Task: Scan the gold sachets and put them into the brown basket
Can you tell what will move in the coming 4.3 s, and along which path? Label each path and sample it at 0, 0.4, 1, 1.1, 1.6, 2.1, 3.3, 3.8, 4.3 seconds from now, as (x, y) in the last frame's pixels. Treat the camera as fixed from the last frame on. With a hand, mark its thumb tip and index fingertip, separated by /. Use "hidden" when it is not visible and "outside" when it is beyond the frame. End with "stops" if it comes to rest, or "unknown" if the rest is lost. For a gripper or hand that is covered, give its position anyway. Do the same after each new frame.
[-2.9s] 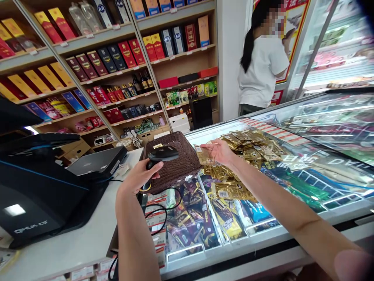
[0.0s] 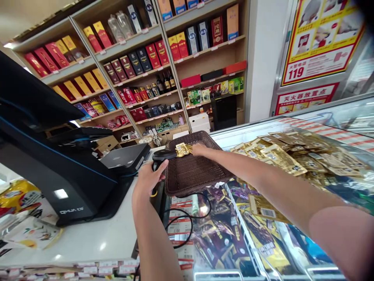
black handheld barcode scanner: (162, 157) (163, 156) (187, 148) (197, 149) (211, 151) (218, 153) (192, 149) (166, 158) (163, 156)
gold sachet: (184, 149) (184, 150) (260, 145) (285, 146) (314, 134) (319, 133) hidden hidden hidden
left hand: (170, 159)/(165, 165) (171, 159)/(166, 167) (196, 154)/(188, 160) (205, 156)/(196, 161) (219, 161)/(207, 166) (225, 162)/(212, 167) (200, 158)/(190, 162) (174, 160)/(168, 169) (171, 158)/(167, 165)

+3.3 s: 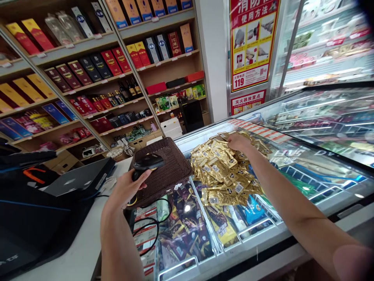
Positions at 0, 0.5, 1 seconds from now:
black handheld barcode scanner: (147, 163) (123, 176) (119, 174)
left hand: (152, 171)/(147, 175) (131, 177)/(127, 186) (126, 176)/(126, 182)
right hand: (229, 145)/(227, 144) (164, 165)/(167, 164) unknown

